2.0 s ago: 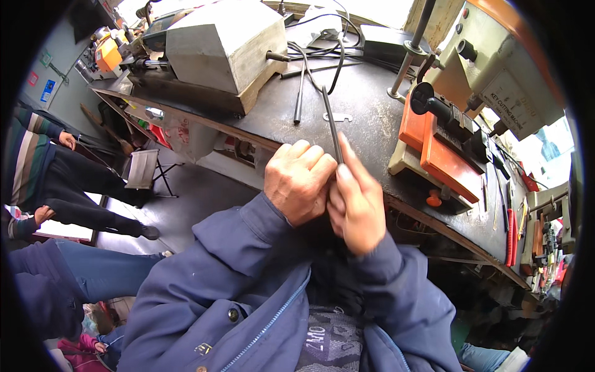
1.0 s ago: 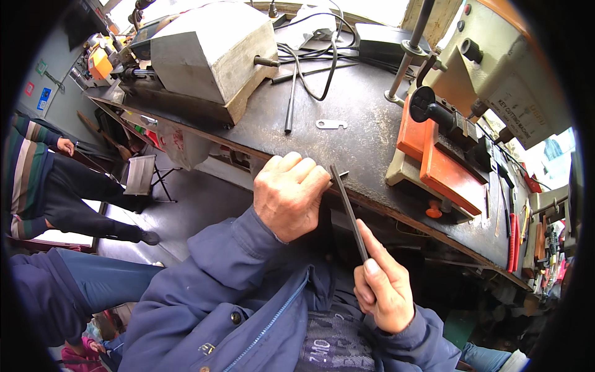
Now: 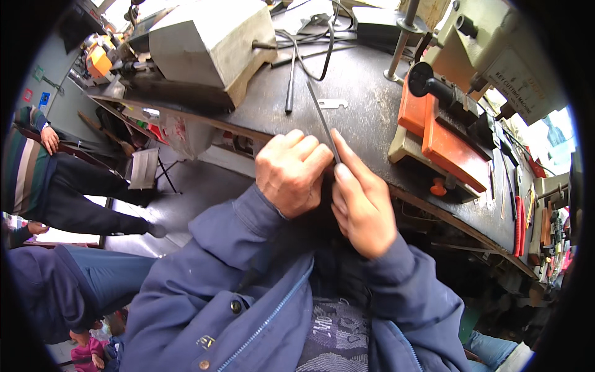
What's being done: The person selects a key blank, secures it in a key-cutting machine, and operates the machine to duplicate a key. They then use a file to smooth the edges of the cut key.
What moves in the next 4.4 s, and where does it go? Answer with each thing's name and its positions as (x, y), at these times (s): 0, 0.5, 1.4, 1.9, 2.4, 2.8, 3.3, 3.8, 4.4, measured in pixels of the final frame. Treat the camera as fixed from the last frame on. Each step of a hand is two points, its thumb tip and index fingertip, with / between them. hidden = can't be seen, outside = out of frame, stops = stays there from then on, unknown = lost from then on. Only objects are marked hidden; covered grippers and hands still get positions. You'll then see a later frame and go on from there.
flat metal file: (328, 135) (351, 179) (336, 136) (424, 202) (508, 202) (532, 199) stops
silver key blank: (342, 153) (342, 154) (339, 154) (337, 153) (353, 179) (428, 246) (427, 233) (421, 227) (471, 100)
left hand: (319, 163)/(320, 162) (318, 167)/(320, 164) (323, 161)/(319, 162) (323, 162)/(317, 161) (337, 183)/(326, 188) (401, 237)/(399, 234) (405, 258)/(412, 231) (416, 189)/(409, 212) (418, 103)/(431, 66)
right hand: (347, 183)/(337, 149) (355, 201)/(342, 167) (351, 195)/(345, 151) (404, 252)/(426, 210) (495, 221)/(506, 206) (443, 247)/(430, 246) (410, 239)/(421, 213) (406, 239)/(417, 214) (473, 126)/(475, 109)

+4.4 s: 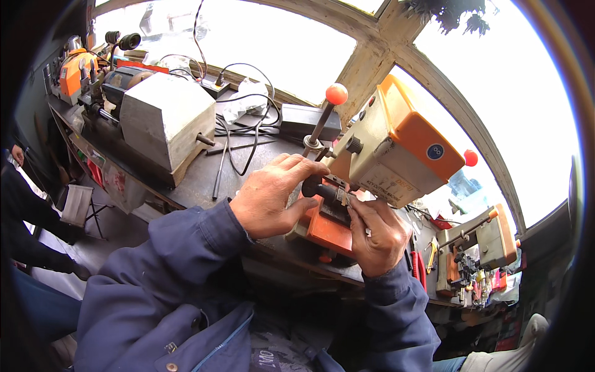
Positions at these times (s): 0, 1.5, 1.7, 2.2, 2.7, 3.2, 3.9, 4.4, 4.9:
left hand: (310, 199)/(324, 173) (296, 183)/(300, 181) (312, 161)/(295, 194) (325, 169)/(320, 184) (291, 139)/(296, 147) (307, 93)/(317, 94) (357, 106)/(366, 111) (319, 70)/(336, 67) (381, 166)/(376, 90)
right hand: (354, 212)/(355, 201) (346, 236)/(349, 199) (345, 236)/(348, 200) (343, 236)/(348, 198) (386, 247)/(393, 222) (431, 203)/(457, 172) (428, 183)/(457, 155) stops

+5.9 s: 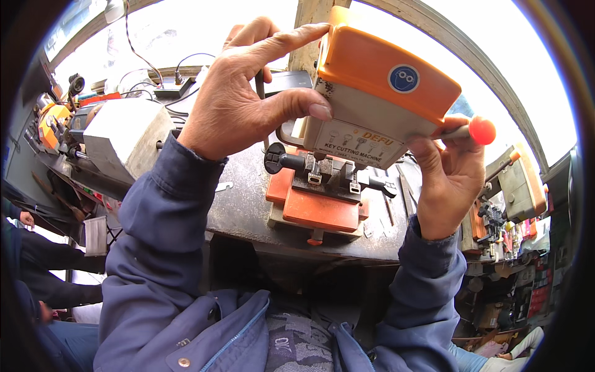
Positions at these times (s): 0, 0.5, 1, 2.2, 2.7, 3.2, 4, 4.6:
steel feed lever with red ball: (470, 132) (469, 138) (469, 138) (467, 142) (468, 149) (467, 149) (467, 136) (466, 151)
left hand: (332, 121)/(319, 31) (331, 126)/(319, 33) (336, 84)/(315, 32) (351, 96)/(312, 37) (349, 94)/(312, 37) (340, 67)/(310, 40) (342, 82)/(306, 31) (339, 75)/(314, 28)
right hand: (409, 140)/(440, 124) (407, 141)/(435, 128) (411, 138)/(436, 128) (409, 141)/(433, 132) (409, 140)/(435, 131) (411, 140)/(432, 134) (409, 141)/(431, 127) (408, 137)/(430, 133)

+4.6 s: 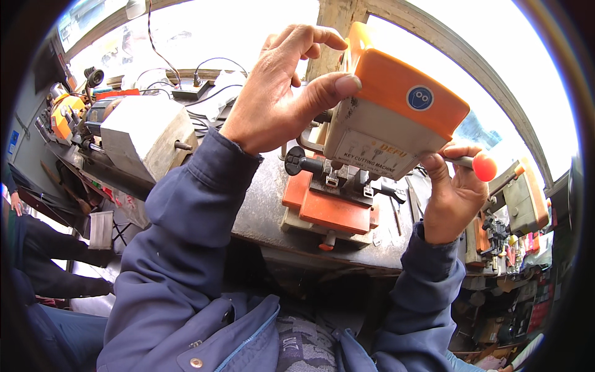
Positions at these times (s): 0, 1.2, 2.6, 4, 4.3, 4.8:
steel feed lever with red ball: (472, 165) (474, 137) (424, 135) (470, 159) (470, 109) (446, 114)
orange sliding carriage with key clamps: (334, 206) (333, 204) (320, 201) (333, 205) stops
left hand: (363, 92)/(338, 43) (363, 77)/(334, 54) (271, 30)/(285, 26) (346, 45)/(329, 50) (352, 53)/(331, 52) (321, 48)/(315, 49)
right hand: (419, 151)/(440, 146) (421, 152)/(444, 133) (397, 142)/(432, 132) (419, 153)/(438, 147) (418, 150)/(446, 120) (422, 176)/(416, 170)

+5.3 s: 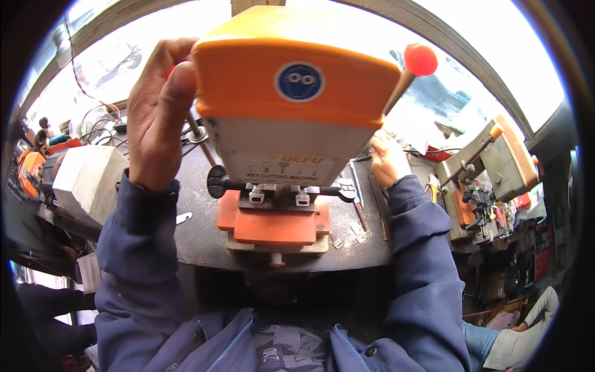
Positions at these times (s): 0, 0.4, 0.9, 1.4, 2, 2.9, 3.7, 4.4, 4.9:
dark carriage lever with red ball: (193, 126) (193, 126) (192, 126) (197, 126) (190, 127) (184, 178) (181, 181) (171, 74) (173, 74)
steel feed lever with red ball: (405, 82) (405, 82) (405, 82) (405, 82) (407, 78) (424, 66) (433, 141) (436, 142) (440, 138)
left hand: (182, 81)/(210, 52) (214, 67)/(221, 60) (195, 70)/(213, 55) (192, 75)/(207, 67) (184, 113)/(206, 44) (244, 138)/(228, 59) (247, 143)/(230, 57) (204, 59)/(219, 46) (204, 36)/(217, 50)
right hand: (374, 149)/(365, 139) (368, 133)/(368, 129) (370, 136)/(371, 136) (378, 182)/(374, 173) (400, 150)/(413, 41) (358, 135)/(395, 63) (359, 142)/(390, 128) (367, 144)/(394, 132) (376, 142)/(395, 128)

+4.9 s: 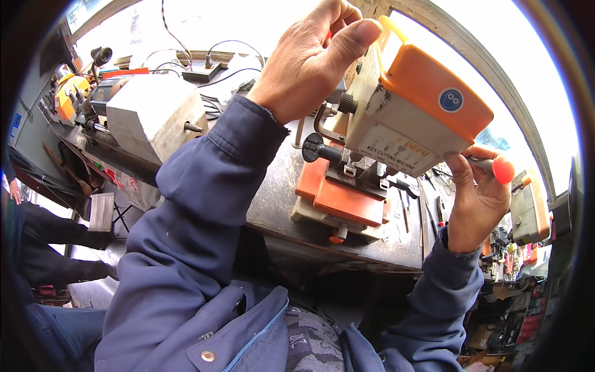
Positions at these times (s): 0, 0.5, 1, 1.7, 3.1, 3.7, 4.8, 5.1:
dark carriage lever with red ball: (327, 40) (298, 131) (308, 96) (322, 44) hidden hidden (325, 40) hidden
steel feed lever with red ball: (491, 167) (491, 162) (491, 140) (487, 166) (490, 141) (491, 148) (489, 162) (489, 162)
left hand: (389, 32)/(360, 39) (378, 23)/(353, 34) (405, 53)/(360, 41) (393, 38)/(364, 38) (400, 39)/(362, 40) (391, 51)/(367, 43) (386, 28)/(358, 30) (424, 75)/(365, 47)
right hand: (451, 155)/(466, 149) (448, 154)/(456, 150) (448, 149)/(471, 130) (448, 150)/(461, 149) (444, 149)/(475, 126) (448, 148)/(462, 145) (444, 153)/(459, 148) (445, 151)/(464, 146)

